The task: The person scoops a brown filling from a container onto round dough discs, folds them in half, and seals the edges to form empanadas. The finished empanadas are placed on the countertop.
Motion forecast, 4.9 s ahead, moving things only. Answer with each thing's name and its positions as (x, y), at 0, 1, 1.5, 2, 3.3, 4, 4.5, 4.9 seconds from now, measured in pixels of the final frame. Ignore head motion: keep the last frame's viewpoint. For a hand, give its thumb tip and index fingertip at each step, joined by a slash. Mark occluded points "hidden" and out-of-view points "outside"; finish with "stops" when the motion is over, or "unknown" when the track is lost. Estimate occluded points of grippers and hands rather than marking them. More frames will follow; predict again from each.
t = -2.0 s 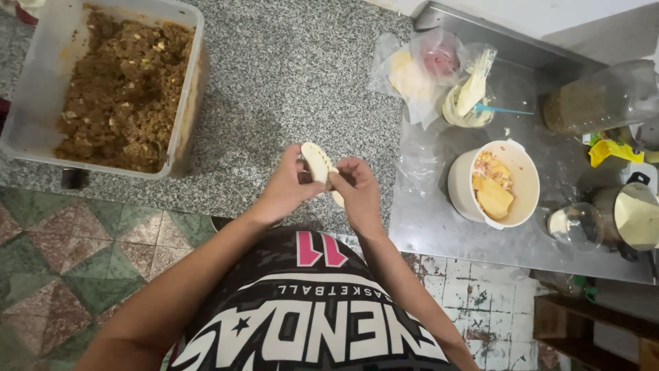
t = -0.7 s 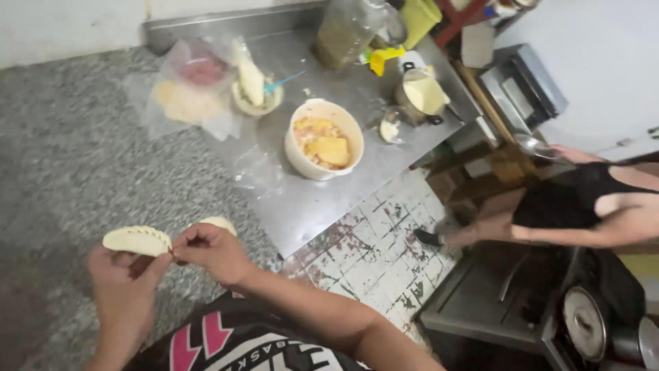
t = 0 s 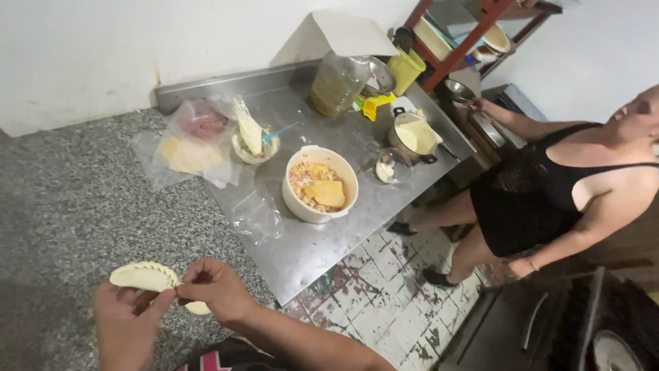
crimped empanada: (144, 275) outside outside outside outside stops
single round dough disc: hidden hidden hidden hidden (214, 289) (218, 267) (232, 261) (222, 257)
stack of dough discs: (199, 306) (199, 306) (199, 306) (199, 306) (209, 291) (220, 268) (239, 259) (227, 258)
left hand: (168, 290)/(140, 273) outside outside unknown
right hand: (177, 289)/(185, 285) (12, 330)/(12, 300) (6, 220)/(17, 207) outside (223, 282)/(227, 260) (225, 251)/(223, 249) (259, 234)/(233, 258) (241, 257)/(225, 263)

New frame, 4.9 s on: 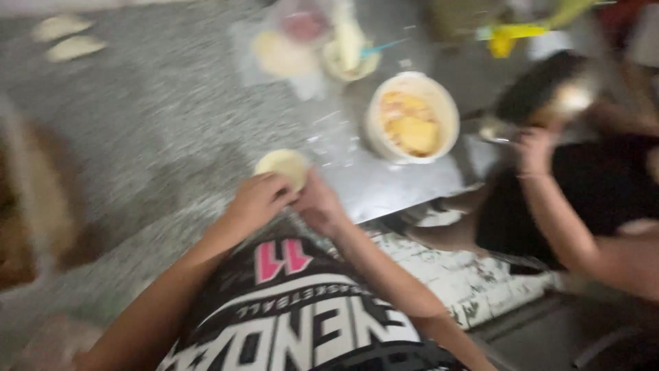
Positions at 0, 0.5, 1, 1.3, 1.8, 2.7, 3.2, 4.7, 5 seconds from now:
single round dough disc: (281, 168) (272, 169) (272, 176) (278, 182) (280, 188) (279, 189) (256, 206) (387, 168) (407, 201)
stack of dough discs: (281, 171) (273, 172) (273, 179) (280, 186) (283, 192) (304, 197) stops
clear plastic separator sheet: hidden hidden hidden hidden hidden hidden (273, 183) (322, 155) (333, 142)
left hand: (290, 194)/(285, 194) (293, 194)/(291, 185) (284, 190)/(286, 195) (279, 184)/(282, 189) (278, 191)/(277, 189) (273, 178)/(277, 173) (260, 179)/(262, 177) (302, 147)/(298, 145) (329, 126)/(318, 121)
right hand: (298, 174)/(282, 174) (293, 177)/(290, 174) (283, 191)/(285, 184) (295, 189)/(290, 180) (285, 192)/(284, 184) (290, 187)/(288, 166) (275, 178)/(257, 179) (408, 174)/(401, 169) (415, 202)/(420, 192)

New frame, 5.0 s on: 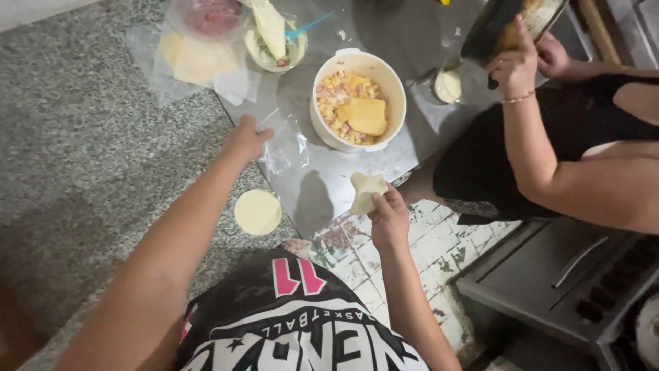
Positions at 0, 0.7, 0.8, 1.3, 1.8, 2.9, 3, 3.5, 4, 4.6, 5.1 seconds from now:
single round dough disc: (367, 193) (125, 215) (79, 248) outside outside outside outside outside outside outside outside
left hand: (267, 129)/(255, 124) (91, 198)/(128, 181) (29, 234)/(64, 211) outside outside outside outside outside outside outside outside
right hand: (374, 193)/(378, 180) (126, 209)/(111, 182) (80, 235)/(57, 210) outside outside outside outside outside outside outside outside

